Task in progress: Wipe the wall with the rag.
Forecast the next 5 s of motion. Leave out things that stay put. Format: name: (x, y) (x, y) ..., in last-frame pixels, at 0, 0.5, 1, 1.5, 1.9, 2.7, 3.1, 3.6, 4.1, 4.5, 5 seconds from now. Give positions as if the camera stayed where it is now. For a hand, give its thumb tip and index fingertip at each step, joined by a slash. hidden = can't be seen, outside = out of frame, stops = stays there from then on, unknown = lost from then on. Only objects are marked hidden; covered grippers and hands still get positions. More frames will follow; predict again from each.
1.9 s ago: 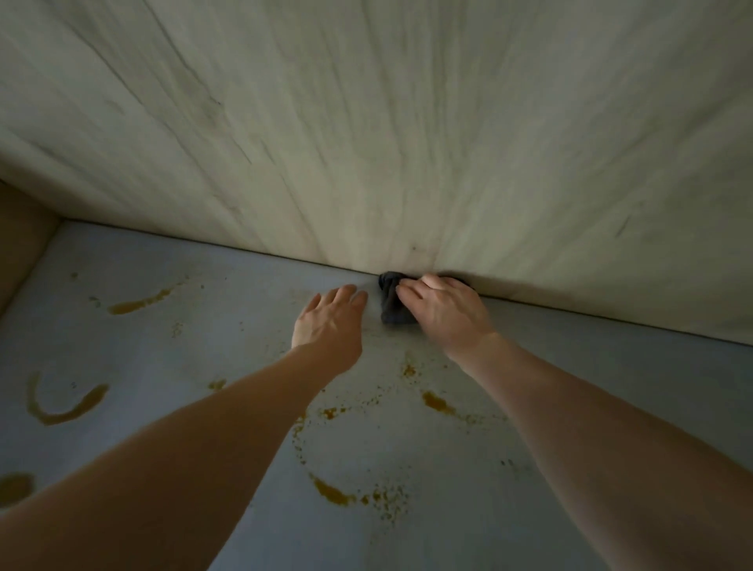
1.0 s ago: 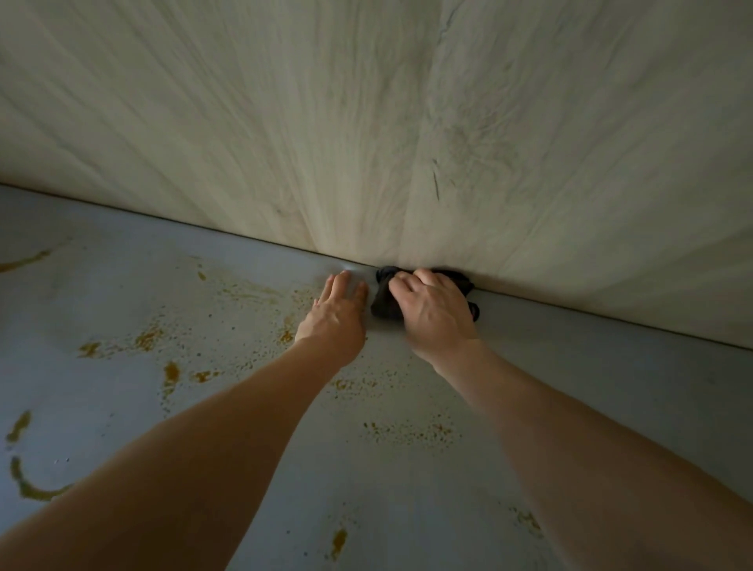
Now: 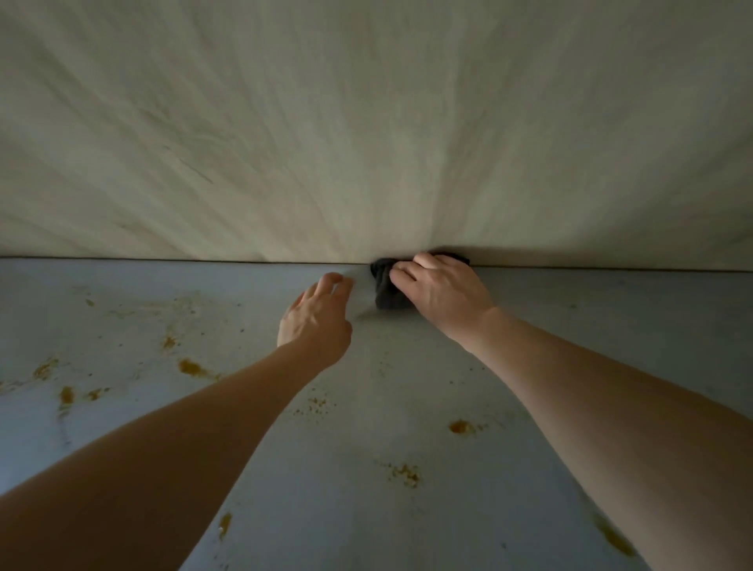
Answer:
purple and gray rag: (400, 280) (554, 284) (568, 282) (567, 283) outside outside outside outside outside outside outside
left hand: (343, 311)/(349, 266) (485, 312)/(500, 270) (487, 309)/(499, 276) (487, 316)/(499, 275) (656, 312)/(677, 265) outside outside outside outside outside outside
right hand: (416, 281)/(404, 283) (575, 281)/(558, 282) (582, 284)/(549, 290) (573, 296)/(558, 293) outside/(728, 293) outside outside outside outside outside outside

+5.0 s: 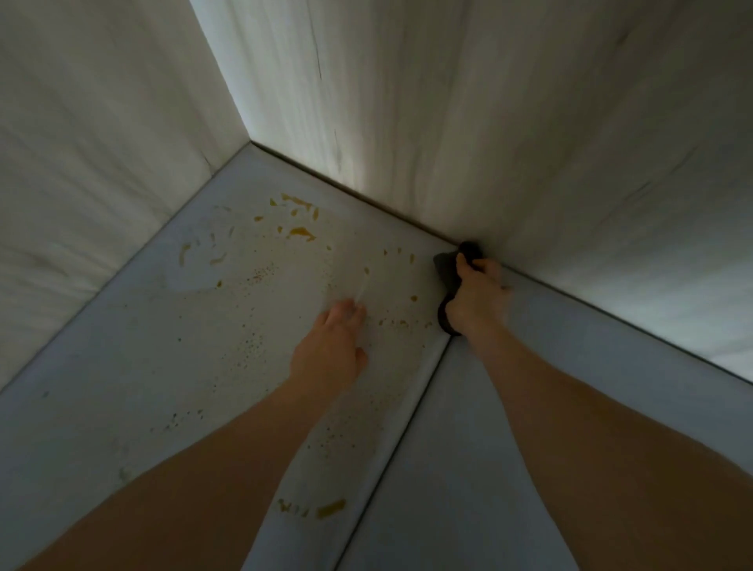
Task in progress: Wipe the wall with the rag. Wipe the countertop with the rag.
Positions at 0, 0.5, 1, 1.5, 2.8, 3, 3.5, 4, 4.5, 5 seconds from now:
purple and gray rag: (455, 279) (415, 357) (367, 446) outside hidden hidden hidden hidden hidden hidden
left hand: (364, 340)/(364, 294) (337, 395)/(345, 349) (289, 496)/(299, 440) outside/(236, 548) unknown
right hand: (461, 297)/(464, 253) (420, 373)/(425, 321) (361, 469)/(376, 405) outside/(295, 531) unknown

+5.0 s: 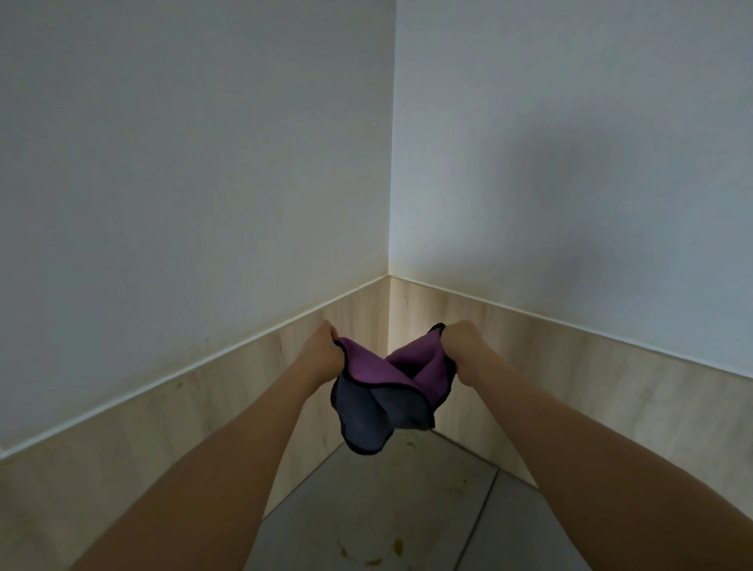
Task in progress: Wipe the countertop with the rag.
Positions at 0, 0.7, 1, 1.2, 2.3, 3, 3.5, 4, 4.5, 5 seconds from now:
purple and gray rag: (391, 386) (389, 422) (387, 409) (381, 397) (351, 383) (368, 367) (387, 375) (377, 346) (401, 358) (435, 351)
left hand: (331, 349)/(339, 345) (341, 420)/(314, 404) (312, 393)/(306, 385) (305, 371)/(303, 365) (307, 369)/(296, 370) (364, 328)/(375, 322) (380, 358)/(377, 344) (358, 324)/(376, 317) (388, 349)/(382, 332) (438, 345)/(428, 340)
right hand: (434, 336)/(432, 341) (454, 353)/(453, 346) (446, 373)/(437, 362) (441, 372)/(445, 372) (412, 362)/(418, 366) (396, 341)/(372, 329) (417, 368)/(408, 339) (377, 344)/(371, 325) (425, 340)/(409, 324) (447, 332)/(453, 329)

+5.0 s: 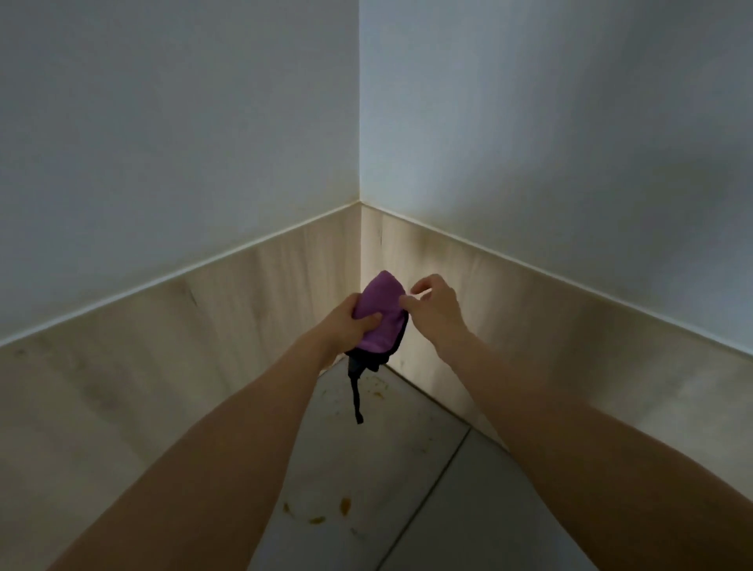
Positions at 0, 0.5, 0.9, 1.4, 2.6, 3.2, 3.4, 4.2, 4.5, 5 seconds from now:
purple and gray rag: (380, 320) (429, 385) (444, 428) (444, 426) (425, 410) (407, 401) (411, 418) (405, 412) (390, 385) (378, 380)
left hand: (384, 314)/(376, 303) (424, 375)/(426, 376) (401, 416)/(402, 410) (389, 420)/(384, 406) (388, 422)/(383, 405) (389, 422)/(383, 405) (389, 422)/(382, 407) (358, 409)/(353, 397) stops
right hand: (399, 295)/(411, 290) (439, 386)/(436, 367) (456, 425)/(454, 413) (434, 428)/(447, 413) (417, 412)/(418, 395) (400, 407)/(398, 392) (404, 425)/(401, 410) (397, 417)/(395, 399) (383, 391)/(382, 375) (373, 384)/(369, 370)

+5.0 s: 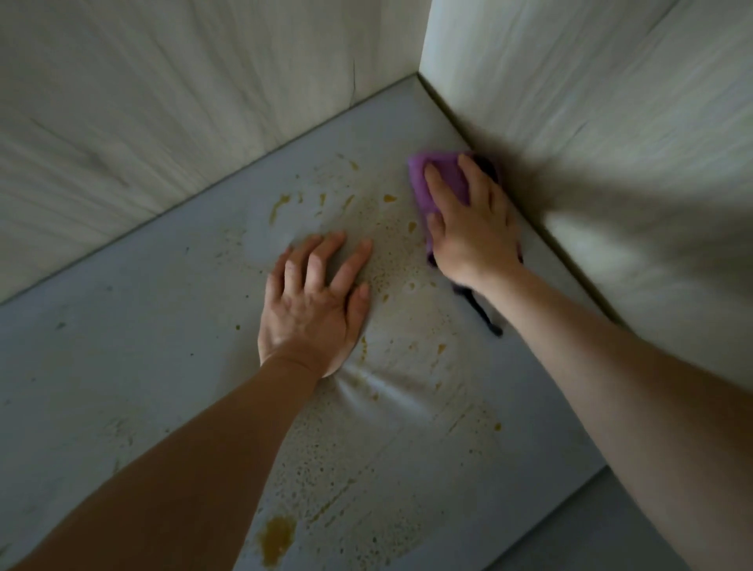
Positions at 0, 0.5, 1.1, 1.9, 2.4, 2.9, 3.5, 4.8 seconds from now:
purple and gray rag: (446, 198) (426, 189) (403, 135) (350, 154) (307, 164) (321, 161) (363, 161) (396, 173)
left hand: (359, 281)/(356, 236) (360, 282)/(356, 236) (362, 282)/(358, 238) (283, 284)/(277, 244) stops
right hand: (430, 208)/(429, 160) (416, 201)/(405, 156) (402, 154)/(385, 111) (372, 173)/(329, 138) (328, 180)/(285, 153) (334, 177)/(297, 150) (360, 180)/(344, 135) (379, 194)/(375, 145)

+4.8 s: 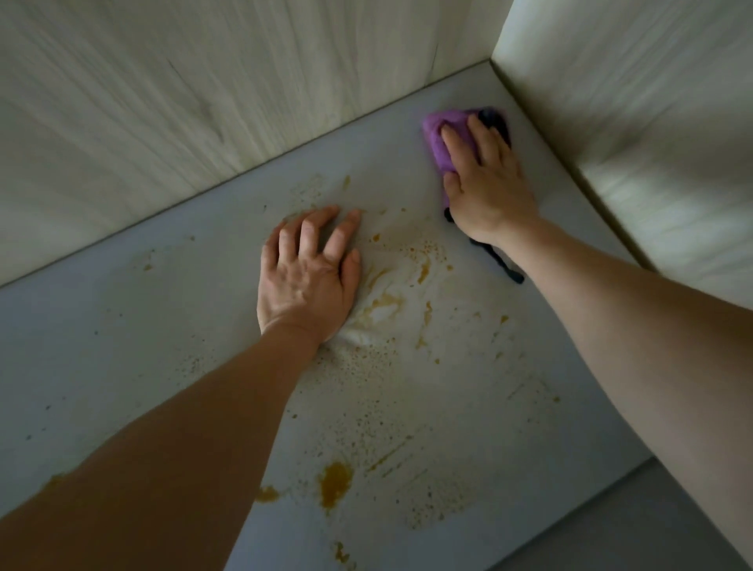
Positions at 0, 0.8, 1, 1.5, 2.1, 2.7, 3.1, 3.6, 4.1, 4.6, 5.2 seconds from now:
purple and gray rag: (465, 151) (507, 259) (515, 253) (535, 247) (570, 266) (523, 450) (565, 391) (561, 372) (542, 328) (497, 405) (441, 435)
left hand: (352, 247)/(345, 206) (404, 298)/(392, 251) (408, 300)/(395, 251) (406, 298)/(391, 250) (404, 300)/(392, 252) (403, 364)/(398, 309) (402, 365)/(398, 310) (403, 366)/(398, 309) (400, 364)/(396, 310) (404, 363)/(401, 308) (303, 439)/(313, 385)
right hand: (446, 170)/(447, 123) (485, 275)/(488, 225) (492, 275)/(493, 226) (508, 262)/(514, 217) (542, 276)/(555, 229) (482, 462)/(502, 405) (516, 392)/(548, 350) (513, 372)/(542, 331) (512, 332)/(532, 283) (464, 403)/(482, 352) (404, 442)/(431, 389)

